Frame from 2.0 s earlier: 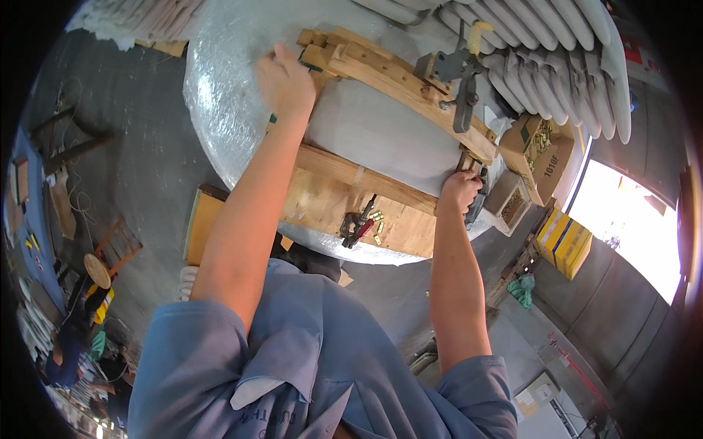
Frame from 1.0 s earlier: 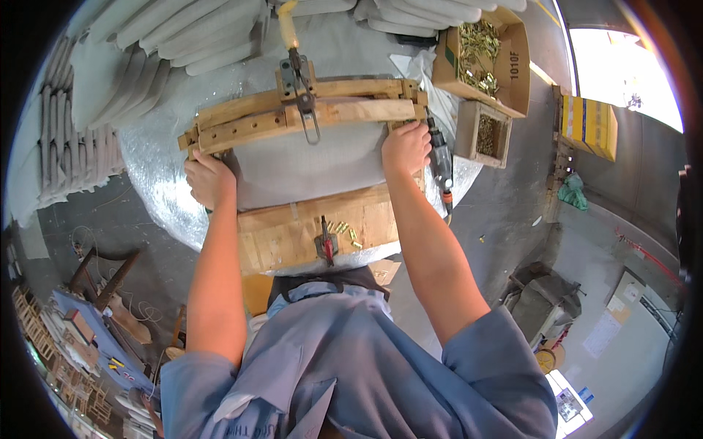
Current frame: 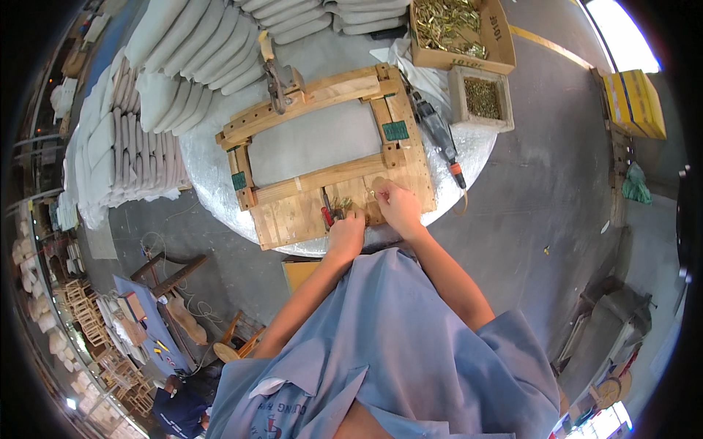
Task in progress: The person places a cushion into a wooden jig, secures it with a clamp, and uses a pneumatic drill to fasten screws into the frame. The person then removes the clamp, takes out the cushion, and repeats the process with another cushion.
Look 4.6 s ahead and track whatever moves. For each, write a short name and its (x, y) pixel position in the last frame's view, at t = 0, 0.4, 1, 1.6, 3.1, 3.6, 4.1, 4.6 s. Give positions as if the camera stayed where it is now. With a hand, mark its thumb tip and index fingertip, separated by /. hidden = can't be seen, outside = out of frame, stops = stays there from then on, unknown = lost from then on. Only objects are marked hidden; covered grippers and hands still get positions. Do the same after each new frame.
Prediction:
small brass bracket: (376, 192) (375, 115) (379, 105) (377, 103) (382, 107) (382, 105) hidden hidden
left hand: (363, 228)/(357, 219) (365, 225)/(362, 219) (374, 239)/(364, 223) (369, 250)/(362, 242) (254, 154)/(252, 160) (252, 155)/(247, 160) (259, 157)/(253, 155) (263, 158)/(255, 146)
right hand: (379, 195)/(382, 194) (378, 123)/(382, 123) (376, 107)/(383, 110) (377, 105)/(383, 107) (381, 106)/(388, 111) (382, 106)/(388, 110) (431, 138)/(448, 120) (435, 142)/(448, 116)

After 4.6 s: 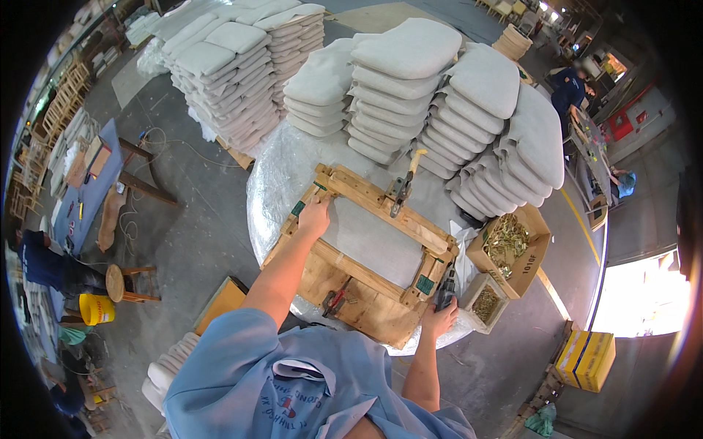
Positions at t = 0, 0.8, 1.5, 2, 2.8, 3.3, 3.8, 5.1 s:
pneumatic drill with hose: (446, 293) (448, 294) (408, 328) (368, 301) (463, 357) (480, 342) (479, 343) (458, 351)
left hand: (324, 210)/(327, 197) (326, 209)/(329, 199) (363, 313)/(363, 304) (348, 278)/(367, 281) (318, 289)/(317, 292) (338, 287)/(338, 289) (340, 291)/(339, 296) (333, 237)/(357, 255)
right hand: (434, 307)/(456, 298) (434, 308)/(459, 304) (398, 344)/(415, 324) (358, 345)/(372, 329) (459, 341)/(473, 342) (479, 320)/(491, 328) (479, 323)/(488, 329) (454, 340)/(473, 335)

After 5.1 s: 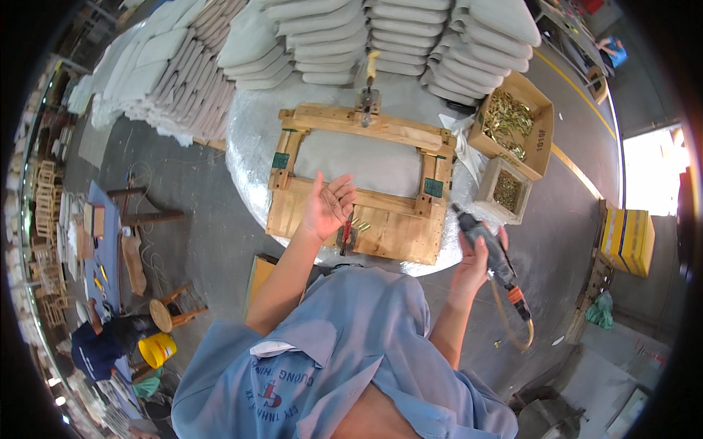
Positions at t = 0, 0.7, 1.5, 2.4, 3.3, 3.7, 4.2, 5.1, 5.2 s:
pneumatic drill with hose: (490, 251) (518, 250) (406, 244) (544, 227) (480, 256) (455, 254) stops
handful of small screws: (335, 205) (335, 215) hidden hidden hidden (350, 228) stops
left hand: (318, 172)/(348, 180) (326, 190)/(344, 190) (292, 245)/(307, 238) (251, 225)/(249, 207) (374, 196)/(387, 201) (342, 200)/(360, 208) (349, 204)/(367, 208) stops
right hand: (482, 240)/(502, 229) (518, 237)/(534, 239) (376, 246)/(392, 221) (532, 206)/(547, 209) (491, 251)/(495, 235) (448, 248)/(463, 226) (433, 248)/(452, 225) (438, 247)/(456, 227) (432, 248)/(452, 228)

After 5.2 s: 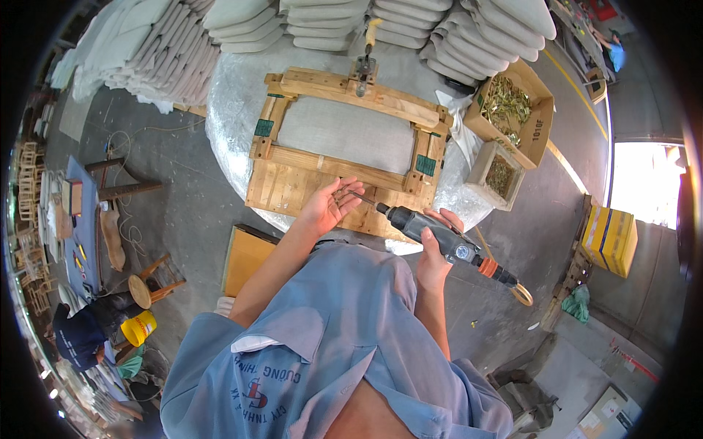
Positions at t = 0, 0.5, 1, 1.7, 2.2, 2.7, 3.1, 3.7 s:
pneumatic drill with hose: (440, 238) (435, 241) (436, 241) (482, 192) (473, 170) (467, 166) (459, 162) (468, 137)
handful of small screws: (337, 203) (335, 205) hidden hidden hidden hidden hidden (367, 156)
left hand: (338, 180)/(354, 180) (341, 184)/(351, 181) (348, 185)/(352, 183) (406, 146)/(393, 156) (411, 140)/(399, 141) (411, 142)/(400, 144) (412, 141)/(400, 145) (362, 127)/(383, 138)
right hand: (423, 230)/(444, 210) (416, 233)/(440, 215) (418, 234)/(443, 216) (462, 175)/(487, 168) (451, 153)/(475, 146) (445, 154)/(467, 143) (438, 150)/(460, 139) (441, 129)/(461, 119)

